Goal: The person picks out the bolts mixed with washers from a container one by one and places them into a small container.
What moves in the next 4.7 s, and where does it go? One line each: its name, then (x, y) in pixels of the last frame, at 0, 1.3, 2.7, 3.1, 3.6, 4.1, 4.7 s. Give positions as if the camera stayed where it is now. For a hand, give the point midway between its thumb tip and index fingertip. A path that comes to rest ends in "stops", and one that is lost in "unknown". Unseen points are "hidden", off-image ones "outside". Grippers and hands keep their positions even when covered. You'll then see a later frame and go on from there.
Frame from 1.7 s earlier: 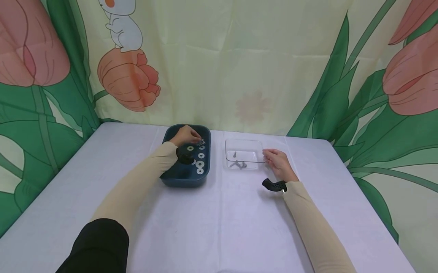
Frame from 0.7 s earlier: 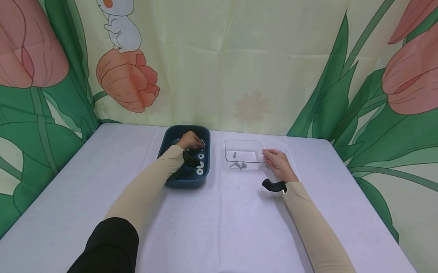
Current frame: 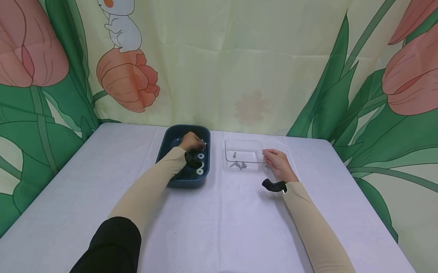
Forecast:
small gray metal bolt: hidden hidden (209, 138) (214, 134) (226, 134) (238, 139) (242, 146)
left hand: (206, 146) (208, 142) (212, 137) (217, 135) (229, 133) (241, 138) (247, 144)

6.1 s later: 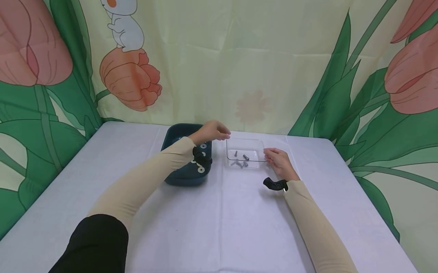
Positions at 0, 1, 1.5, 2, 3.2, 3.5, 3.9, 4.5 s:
small gray metal bolt: (204, 140) (204, 140) (204, 140) hidden hidden (206, 137) (213, 132) (231, 139)
left hand: (232, 136) (202, 137) (203, 140) (207, 142) (210, 141) (209, 135) (215, 131) (235, 138)

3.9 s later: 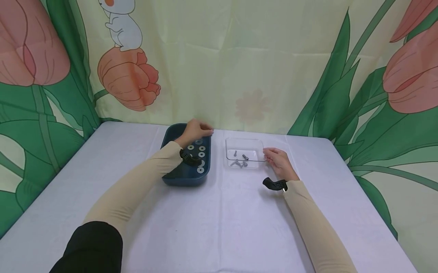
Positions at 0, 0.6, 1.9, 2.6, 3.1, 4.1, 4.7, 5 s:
small gray metal bolt: (212, 132) (230, 139) (243, 153) (251, 165) stops
small gray metal bolt: hidden hidden (195, 138) (195, 138) (195, 138) (197, 137) (200, 139) (204, 140)
left hand: (214, 131) (234, 138) (248, 147) (224, 134) (201, 129) (197, 138) (200, 140) (204, 141)

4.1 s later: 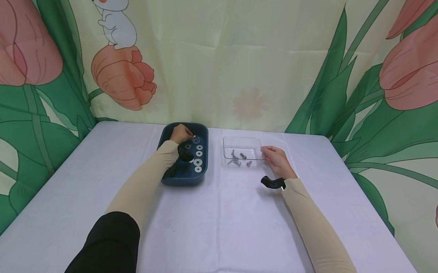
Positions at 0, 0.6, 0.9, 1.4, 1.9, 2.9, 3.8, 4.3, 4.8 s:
small gray metal bolt: (194, 136) (197, 138) (201, 139) (202, 141) (202, 140) (202, 136) (220, 137) (231, 145) (238, 156)
left hand: (195, 137) (198, 139) (201, 140) (203, 142) (205, 143) (204, 135) (223, 138) (235, 145) (236, 146)

